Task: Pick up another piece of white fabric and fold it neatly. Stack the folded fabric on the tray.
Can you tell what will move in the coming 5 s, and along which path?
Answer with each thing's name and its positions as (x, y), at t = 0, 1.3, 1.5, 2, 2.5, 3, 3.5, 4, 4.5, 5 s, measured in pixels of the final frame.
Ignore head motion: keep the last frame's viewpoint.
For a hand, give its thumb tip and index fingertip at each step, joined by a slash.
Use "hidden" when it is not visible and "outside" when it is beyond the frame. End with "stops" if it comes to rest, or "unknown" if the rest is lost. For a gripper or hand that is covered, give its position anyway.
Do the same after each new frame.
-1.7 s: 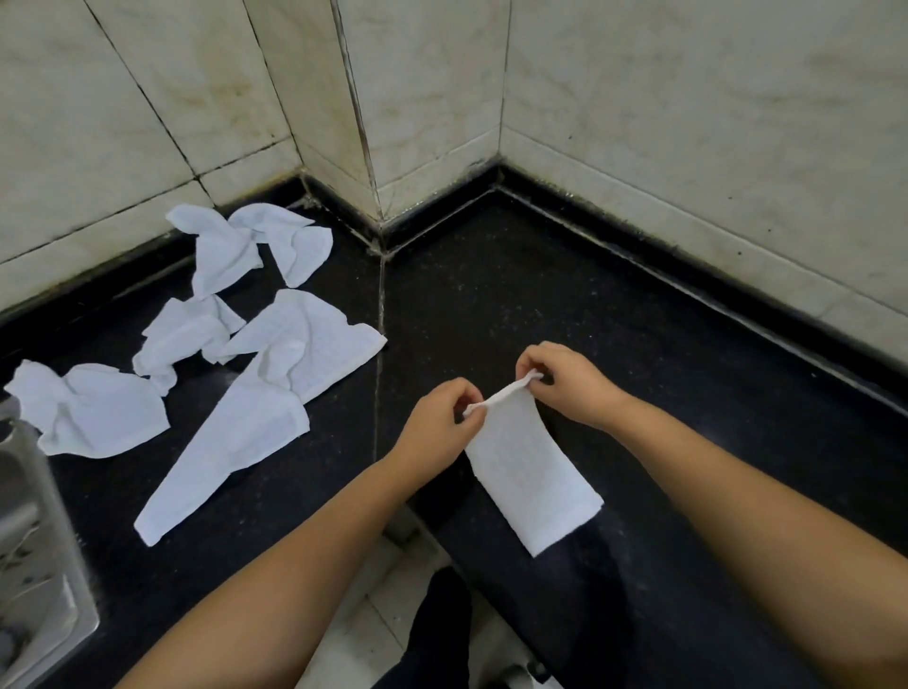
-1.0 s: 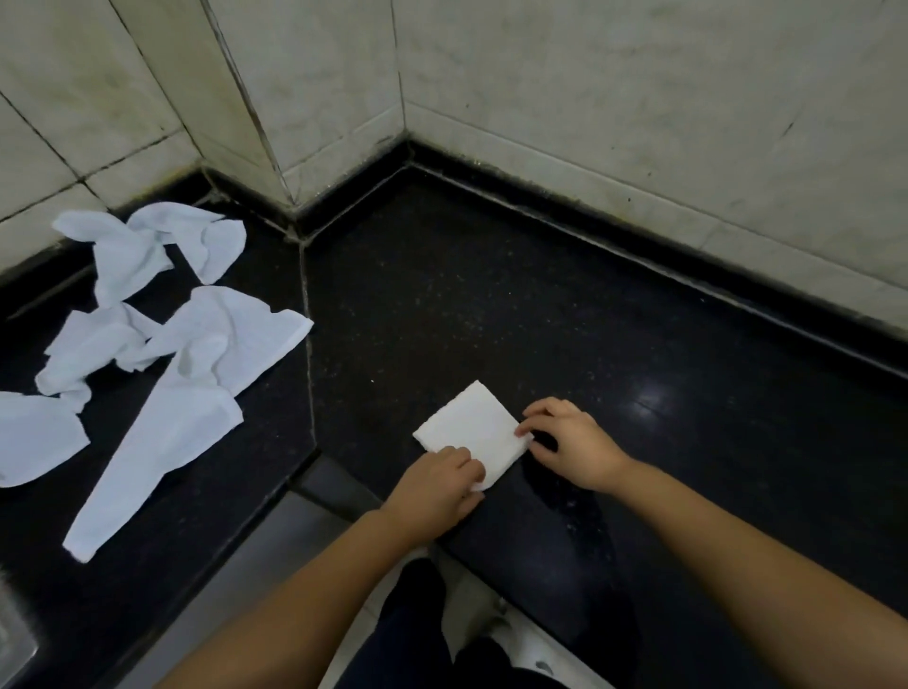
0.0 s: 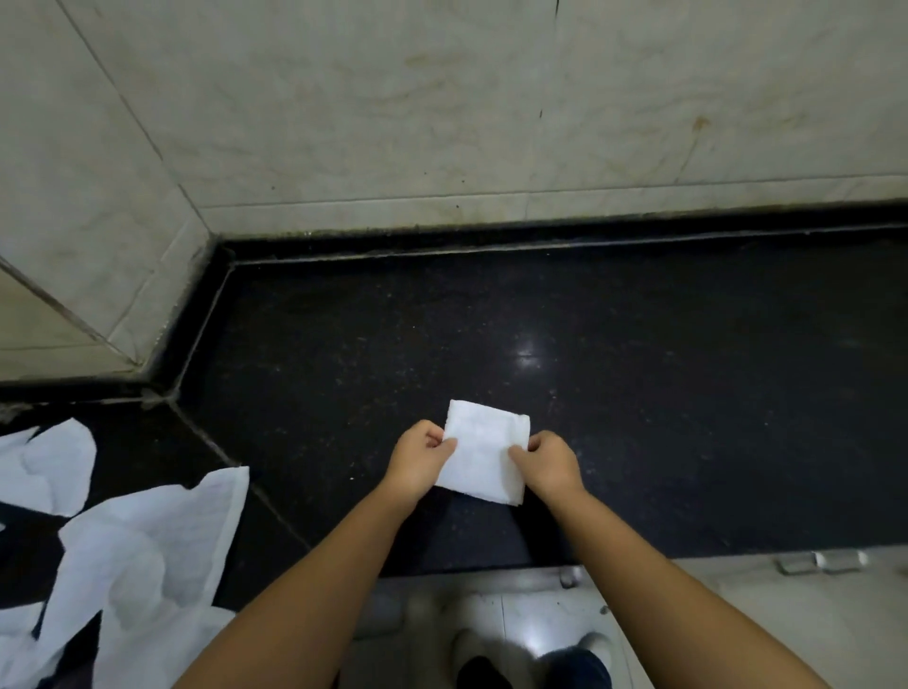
white fabric cloth: (484, 452) outside outside outside outside outside outside hidden hidden hidden
left hand: (451, 440)/(447, 448) outside outside outside outside outside outside outside outside outside
right hand: (515, 446)/(523, 452) outside outside outside outside outside outside outside outside (674, 677)/(618, 654)

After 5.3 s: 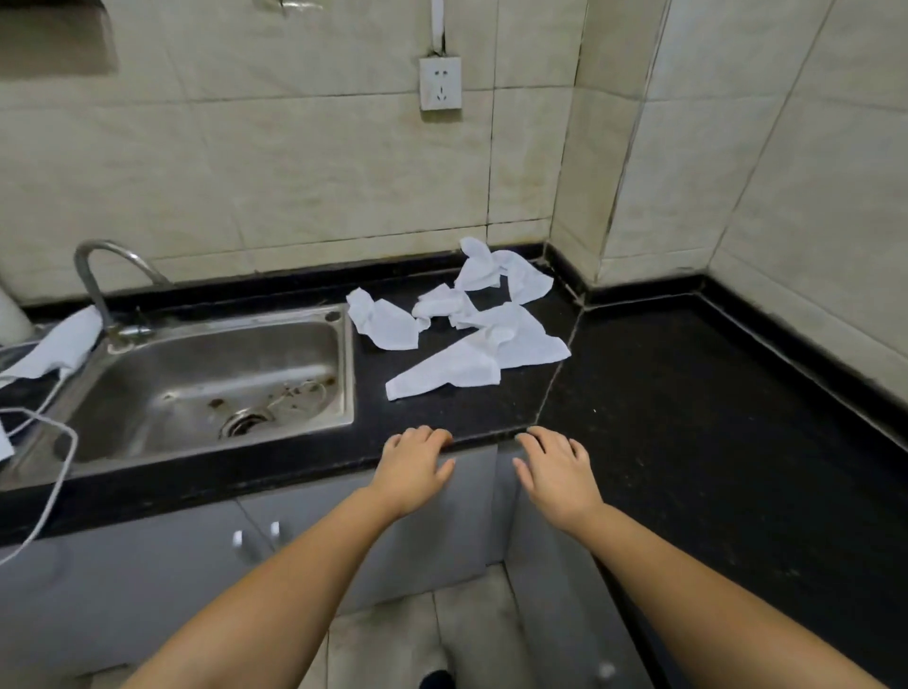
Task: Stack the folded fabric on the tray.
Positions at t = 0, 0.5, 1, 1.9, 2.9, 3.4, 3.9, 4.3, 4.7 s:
white fabric cloth: (457, 365) (456, 358) (468, 348) outside outside outside outside outside outside
left hand: (453, 456)/(449, 437) (406, 398)/(409, 389) (416, 374)/(416, 373) (871, 465)/(890, 479) (809, 582)/(803, 588) (780, 594)/(754, 569) (757, 598)/(734, 569) (781, 607)/(774, 600) outside
right hand: (517, 459)/(517, 435) (499, 377)/(492, 376) (511, 365)/(513, 368) outside outside outside (821, 594)/(805, 580) (857, 608)/(839, 594) outside

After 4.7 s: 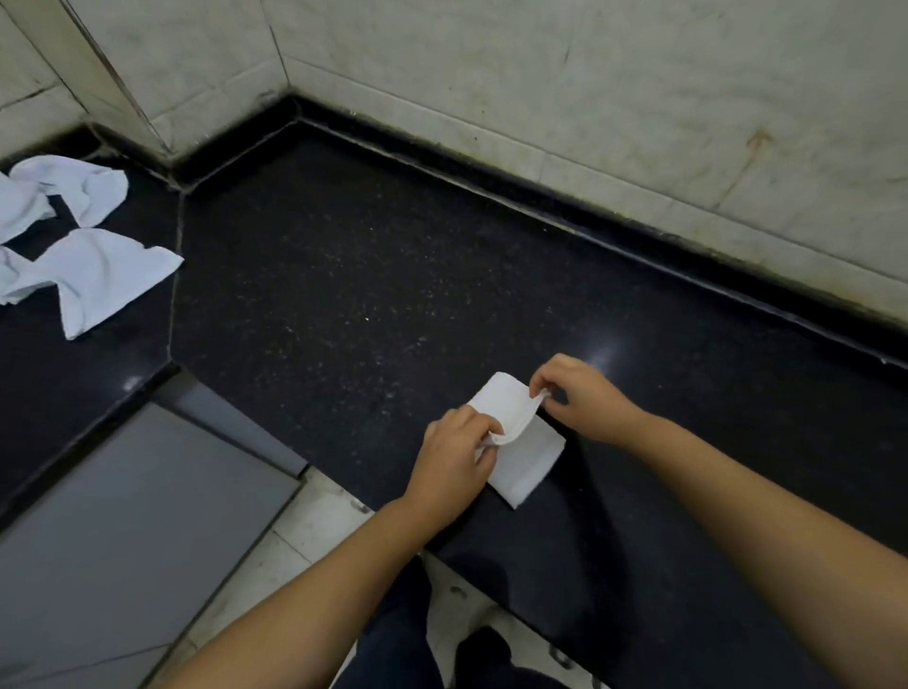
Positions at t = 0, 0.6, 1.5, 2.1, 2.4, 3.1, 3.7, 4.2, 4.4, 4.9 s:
white fabric cloth: (516, 433) (511, 439) (514, 438) outside outside hidden hidden hidden hidden hidden
left hand: (485, 445)/(494, 435) (513, 485)/(507, 478) (496, 405)/(487, 404) (805, 687)/(798, 686) outside unknown
right hand: (544, 397)/(529, 397) (572, 433)/(552, 437) (544, 455)/(557, 460) outside outside unknown

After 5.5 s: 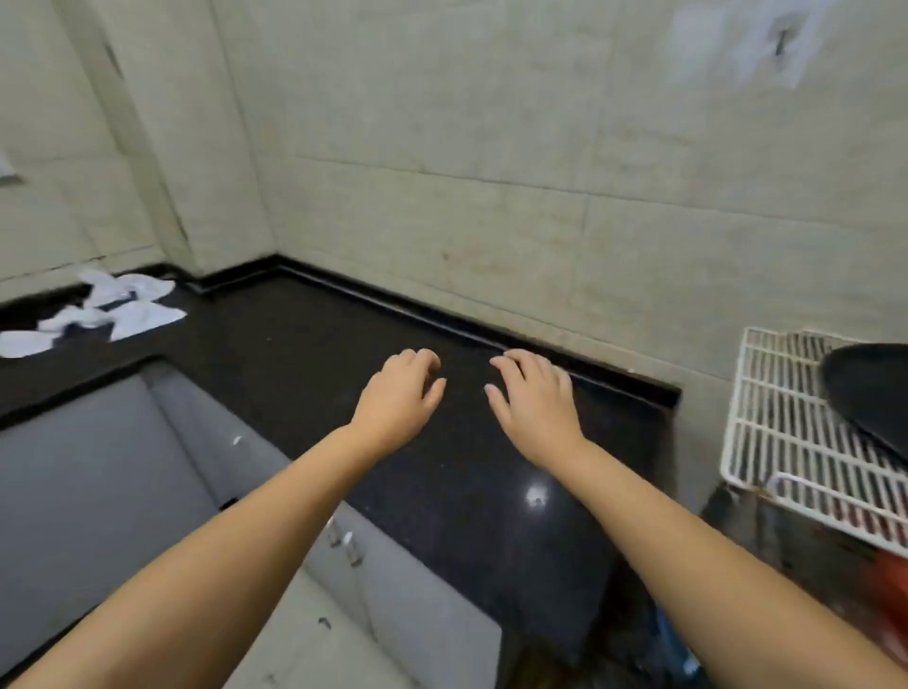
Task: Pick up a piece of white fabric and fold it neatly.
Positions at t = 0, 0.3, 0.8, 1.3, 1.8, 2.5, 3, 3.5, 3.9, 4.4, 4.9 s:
white fabric cloth: (139, 317) (139, 317) (139, 317) (139, 317) (139, 317) (136, 308) (172, 283) (220, 307) (242, 325) (239, 332) (248, 332)
left hand: (443, 376)/(437, 364) (215, 466)/(210, 449) (110, 470)/(109, 464) (92, 377)/(93, 376) (107, 330)/(117, 328) (121, 332)/(125, 334) (150, 280)/(157, 279) (202, 283)/(207, 284) (229, 311)/(229, 311) (208, 346)/(213, 348) (250, 325)/(259, 325)
right hand: (489, 387)/(495, 362) (281, 474)/(291, 448) (162, 462)/(175, 448) (147, 369)/(155, 365) (167, 320)/(168, 326) (180, 313)/(183, 315) (211, 267)/(209, 266) (267, 275)/(262, 274) (290, 313)/(287, 315) (278, 346)/(274, 345) (276, 342)/(289, 343)

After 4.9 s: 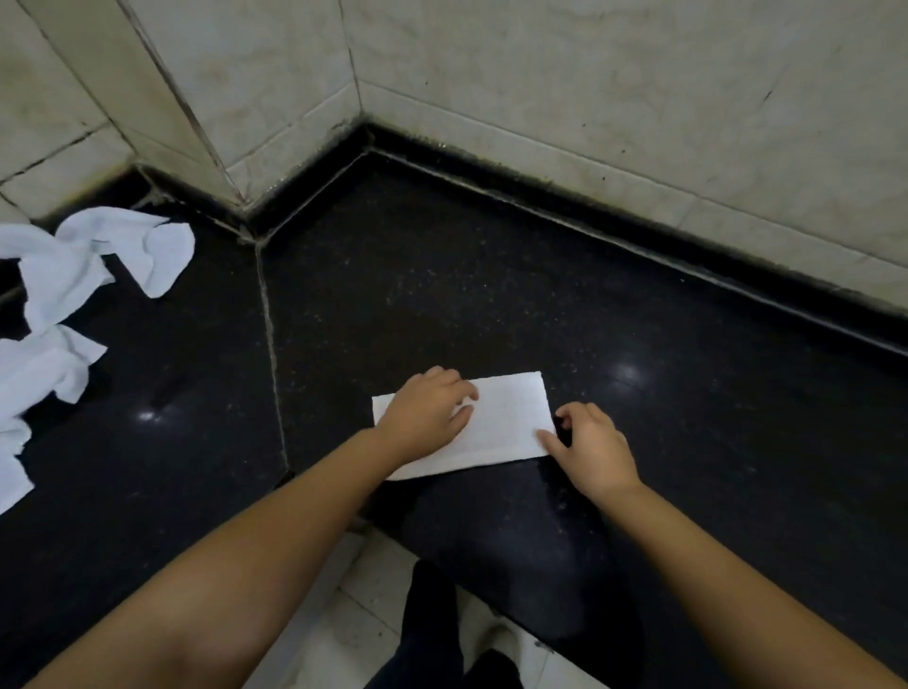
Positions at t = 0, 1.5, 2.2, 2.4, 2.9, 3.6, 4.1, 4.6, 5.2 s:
white fabric cloth: (485, 423) (411, 423) (420, 426) (419, 428) (418, 429) (439, 415) (573, 503) outside hidden
left hand: (476, 399)/(482, 386) (360, 408)/(377, 399) (405, 433)/(381, 387) (402, 436)/(374, 389) (381, 431)/(360, 425) (403, 417)/(393, 399) (517, 475)/(531, 470) outside unknown
right hand: (540, 429)/(553, 415) (391, 482)/(390, 469) (438, 376)/(440, 386) (455, 370)/(450, 370) (465, 412)/(480, 409) (471, 401)/(467, 396) (624, 476)/(612, 481) outside unknown

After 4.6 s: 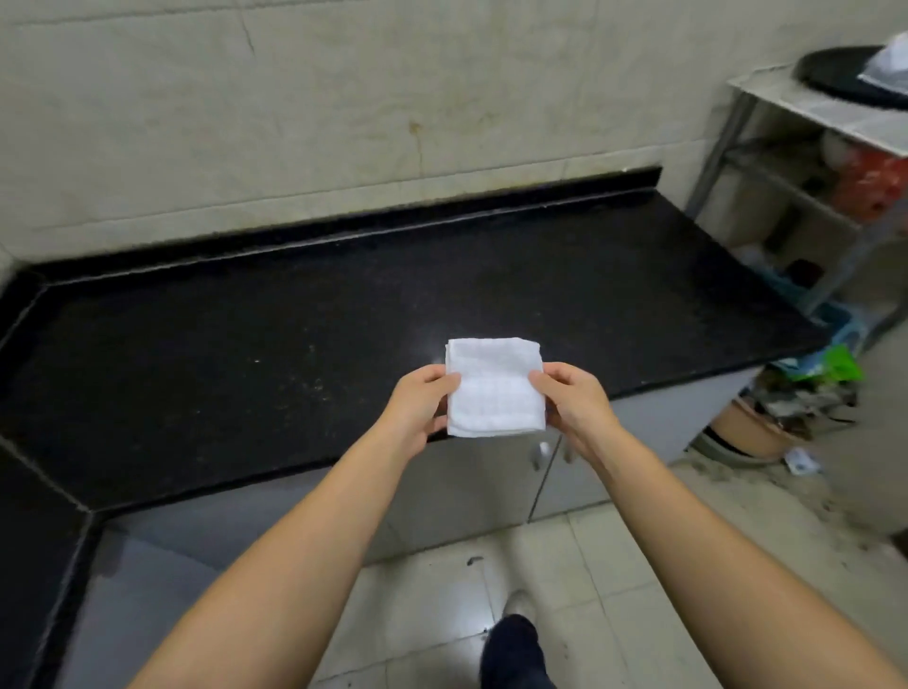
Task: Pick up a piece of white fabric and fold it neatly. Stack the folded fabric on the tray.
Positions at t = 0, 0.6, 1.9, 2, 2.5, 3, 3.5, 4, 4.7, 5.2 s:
white fabric cloth: (494, 386) outside outside outside outside outside hidden hidden hidden hidden
left hand: (457, 381)/(469, 377) outside (903, 35)/outside (893, 45)/(906, 42) (889, 40)/(883, 53) (837, 91)/(820, 108) (679, 471)/(638, 479) (443, 564)/(401, 580) outside outside
right hand: (533, 375)/(523, 376) outside outside outside outside (847, 74)/(826, 86) (680, 405)/(644, 394) (466, 502)/(445, 500) (43, 638)/(15, 630) outside

